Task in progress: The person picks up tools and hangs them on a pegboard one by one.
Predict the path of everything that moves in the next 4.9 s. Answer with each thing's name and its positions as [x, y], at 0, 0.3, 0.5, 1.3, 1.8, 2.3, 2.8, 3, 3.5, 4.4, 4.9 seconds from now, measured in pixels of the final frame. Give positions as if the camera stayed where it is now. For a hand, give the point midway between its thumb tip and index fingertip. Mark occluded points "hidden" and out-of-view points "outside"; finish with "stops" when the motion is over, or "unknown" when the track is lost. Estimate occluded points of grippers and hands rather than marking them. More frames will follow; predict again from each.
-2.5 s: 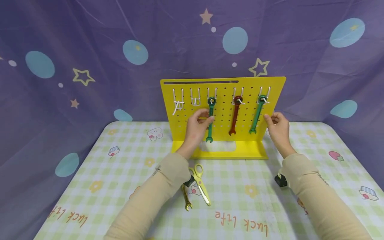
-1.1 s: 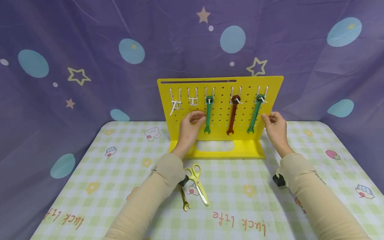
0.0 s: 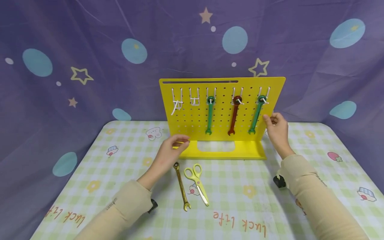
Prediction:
gold wrench: [182, 187] [182, 187] [182, 187] [182, 187] [178, 188] [167, 185] [165, 183] [164, 184] [164, 182] [178, 164] [187, 148]
left hand: [185, 141] [178, 153] [177, 160] [175, 176] [174, 178] [167, 178] [165, 179] [165, 179] [163, 175] [178, 156] [186, 141]

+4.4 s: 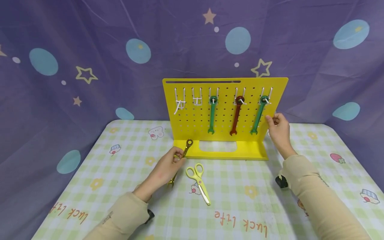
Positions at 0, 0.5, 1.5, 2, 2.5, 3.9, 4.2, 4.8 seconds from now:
gold wrench: [181, 163] [189, 147] [195, 124] [195, 121] [196, 119] [196, 117] stops
left hand: [181, 156] [188, 141] [192, 118] [192, 116] [194, 114] [192, 115] [190, 118] [189, 140]

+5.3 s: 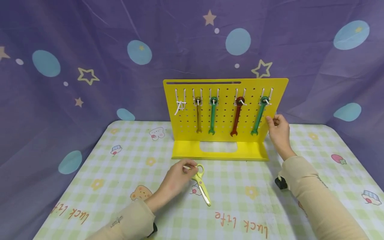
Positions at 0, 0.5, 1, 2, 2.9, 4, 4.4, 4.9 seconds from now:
yellow scissors: [200, 183] [200, 183] [200, 183] [199, 180] [184, 155] [176, 131] [178, 127] [179, 121]
left hand: [193, 167] [195, 183] [196, 184] [193, 183] [179, 159] [171, 135] [172, 130] [174, 125]

